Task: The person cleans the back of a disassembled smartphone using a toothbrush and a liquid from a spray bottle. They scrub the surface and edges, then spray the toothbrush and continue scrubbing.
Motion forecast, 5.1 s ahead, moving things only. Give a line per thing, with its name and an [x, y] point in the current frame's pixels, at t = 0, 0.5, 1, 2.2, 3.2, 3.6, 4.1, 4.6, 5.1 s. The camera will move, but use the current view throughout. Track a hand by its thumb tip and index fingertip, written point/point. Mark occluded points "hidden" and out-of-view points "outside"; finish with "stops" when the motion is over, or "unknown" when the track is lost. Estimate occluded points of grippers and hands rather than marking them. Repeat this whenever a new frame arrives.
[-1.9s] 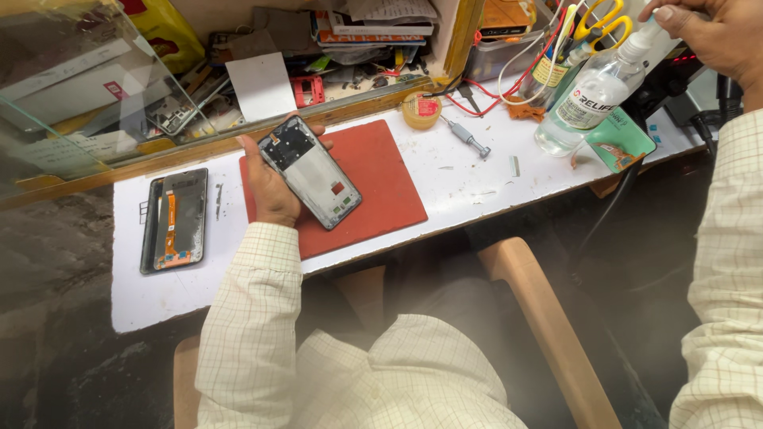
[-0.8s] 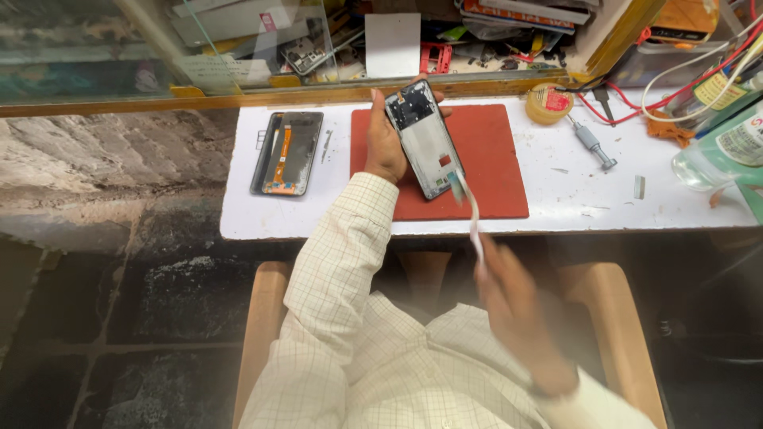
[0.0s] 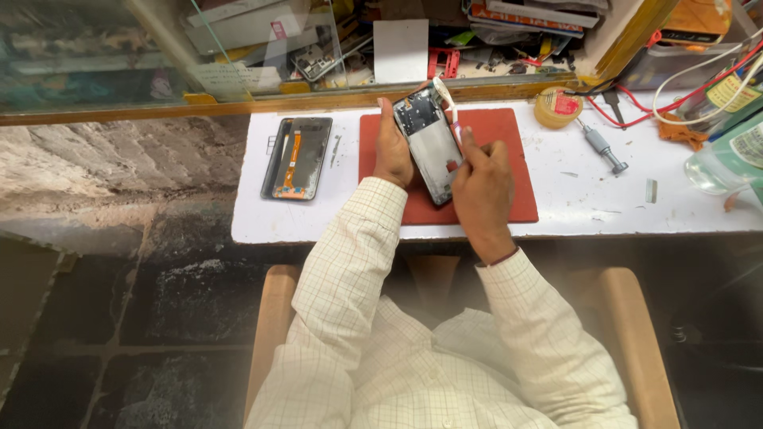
purple and white toothbrush: [459, 133] [431, 187] [465, 242] [464, 162] [418, 146] [413, 149] [445, 216] [433, 156] [439, 142]
left hand: [376, 100]/[426, 85] [378, 101]/[429, 87] [377, 101]/[427, 90] [375, 108]/[420, 104] [376, 104]/[424, 96] [375, 103]/[425, 89] [376, 100]/[429, 88] stops
right hand: [452, 170]/[450, 133] [449, 214]/[438, 184] [485, 273]/[474, 241] [481, 190]/[471, 162] [434, 177]/[424, 147] [428, 180]/[416, 152] [464, 248]/[449, 218] [452, 192]/[445, 161] [440, 178]/[433, 147]

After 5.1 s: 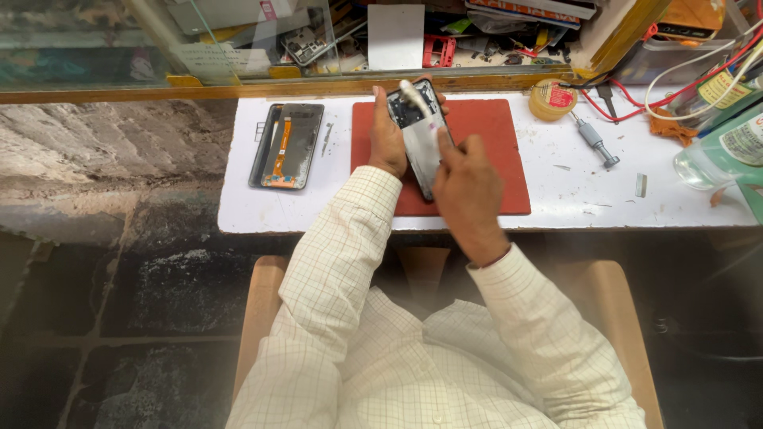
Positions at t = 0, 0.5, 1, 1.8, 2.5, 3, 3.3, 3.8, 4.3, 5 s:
disassembled smartphone body: [422, 137] [427, 132] [420, 134] [423, 138] [422, 137] [418, 135] [416, 137] [416, 157] [430, 176] [434, 180]
purple and white toothbrush: [435, 129] [408, 138] [426, 140] [460, 151] [476, 191] [476, 218] [483, 218] [512, 220] [503, 231] [500, 228]
left hand: [373, 87]/[426, 78] [371, 87]/[425, 78] [371, 86]/[420, 79] [371, 84]/[424, 74] [368, 85]/[424, 74] [367, 85]/[421, 74] [363, 88]/[412, 73] [403, 151]/[371, 127] [427, 200]/[394, 162] [417, 209]/[390, 154]
right hand: [435, 167]/[429, 135] [426, 168]/[422, 134] [436, 172]/[431, 138] [455, 186]/[456, 156] [470, 226]/[469, 192] [480, 255]/[478, 221] [482, 253]/[477, 220] [523, 249]/[518, 218] [508, 264]/[505, 235] [507, 255]/[502, 226]

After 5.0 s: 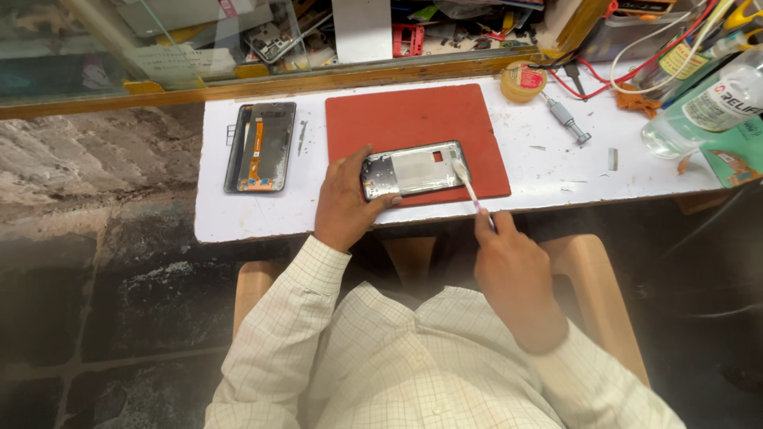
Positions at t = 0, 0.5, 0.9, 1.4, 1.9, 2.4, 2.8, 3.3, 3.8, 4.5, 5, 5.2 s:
purple and white toothbrush: [482, 212] [472, 180] [477, 186] [485, 210] [437, 191] [385, 196] [401, 223] [473, 222] [630, 146] [615, 151] stops
small thin metal blade piece: [573, 181] [573, 181] [573, 181] [573, 181] [573, 181] [573, 181] [573, 181] [573, 181] [573, 181] [552, 192] [538, 200] [531, 208]
left hand: [399, 201]/[367, 148] [398, 200]/[366, 147] [399, 201]/[366, 148] [398, 200]/[365, 147] [398, 203]/[359, 142] [389, 202]/[353, 135] [385, 207]/[363, 141] [384, 209]/[364, 151] [386, 205]/[367, 147] [390, 197]/[358, 131] [378, 168]/[371, 149] [378, 163]/[374, 145]
right hand: [490, 238]/[483, 210] [486, 211]/[478, 182] [491, 217]/[482, 186] [496, 240]/[488, 210] [440, 222]/[436, 191] [406, 213]/[388, 198] [431, 242]/[404, 220] [501, 234]/[485, 214] [639, 176]/[638, 164] [543, 172]/[539, 159] [538, 208]/[541, 197] [539, 212]/[540, 210]

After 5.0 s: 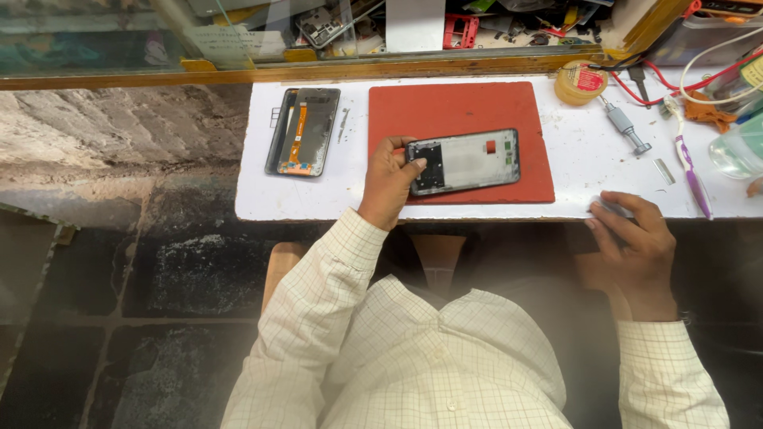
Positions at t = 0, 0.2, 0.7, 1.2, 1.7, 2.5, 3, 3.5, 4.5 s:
small thin metal blade piece: [595, 210] [586, 218] [504, 182] [413, 142] [412, 140] [426, 138] [417, 140] [419, 142] [434, 139]
right hand: [590, 217]/[594, 207] [590, 222]/[592, 220] [479, 170]/[479, 169] [420, 146]/[424, 142] [419, 145]/[423, 140] [433, 139]/[437, 140] [425, 143]/[430, 143] [425, 145]/[430, 145] [439, 142]/[442, 146]

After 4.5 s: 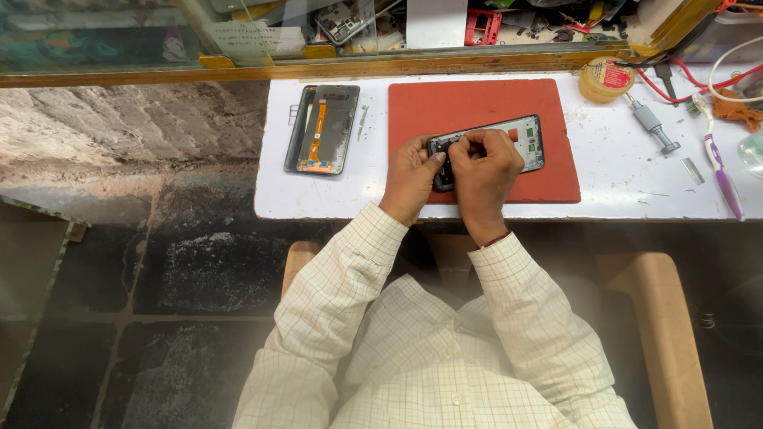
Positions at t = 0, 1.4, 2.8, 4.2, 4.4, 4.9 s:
small thin metal blade piece: [459, 136] [529, 117] [505, 123] [448, 138] [444, 142] [501, 128]
right hand: [461, 139]/[465, 142] [530, 121]/[531, 122] [508, 128]/[510, 134] [450, 142]/[455, 142] [446, 146]/[450, 146] [501, 131]/[504, 130]

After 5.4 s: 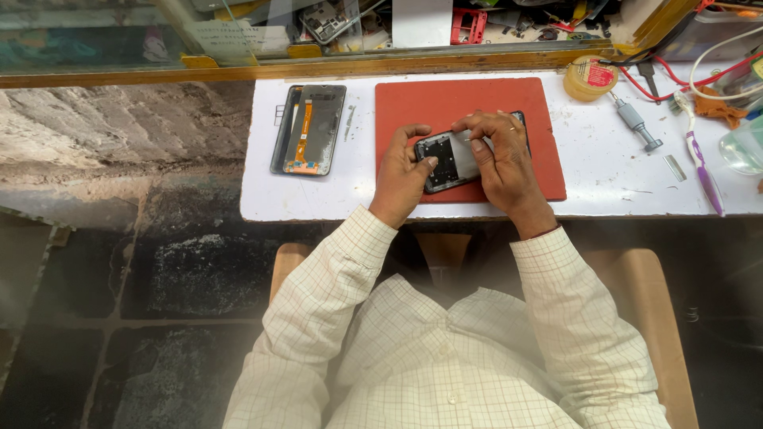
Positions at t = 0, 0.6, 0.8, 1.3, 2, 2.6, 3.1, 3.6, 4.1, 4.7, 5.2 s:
small thin metal blade piece: [477, 133] [465, 140] [435, 143] [425, 143] [432, 141] [512, 136] [515, 131] [511, 132] [509, 132] [506, 122] [499, 124]
left hand: [435, 160]/[430, 129] [434, 160]/[433, 132] [434, 157]/[434, 133] [432, 159]/[437, 137] [430, 163]/[437, 137] [425, 146]/[426, 131] [433, 156]/[425, 129] [450, 173]/[447, 137] [452, 173]/[449, 143] stops
right hand: [475, 137]/[471, 136] [467, 143]/[469, 139] [440, 148]/[442, 142] [431, 147]/[432, 143] [434, 146]/[437, 144] [512, 142]/[514, 139] [516, 136]/[521, 129] [512, 139]/[515, 131] [510, 133]/[514, 129] [512, 123]/[511, 121] [504, 128]/[503, 126]

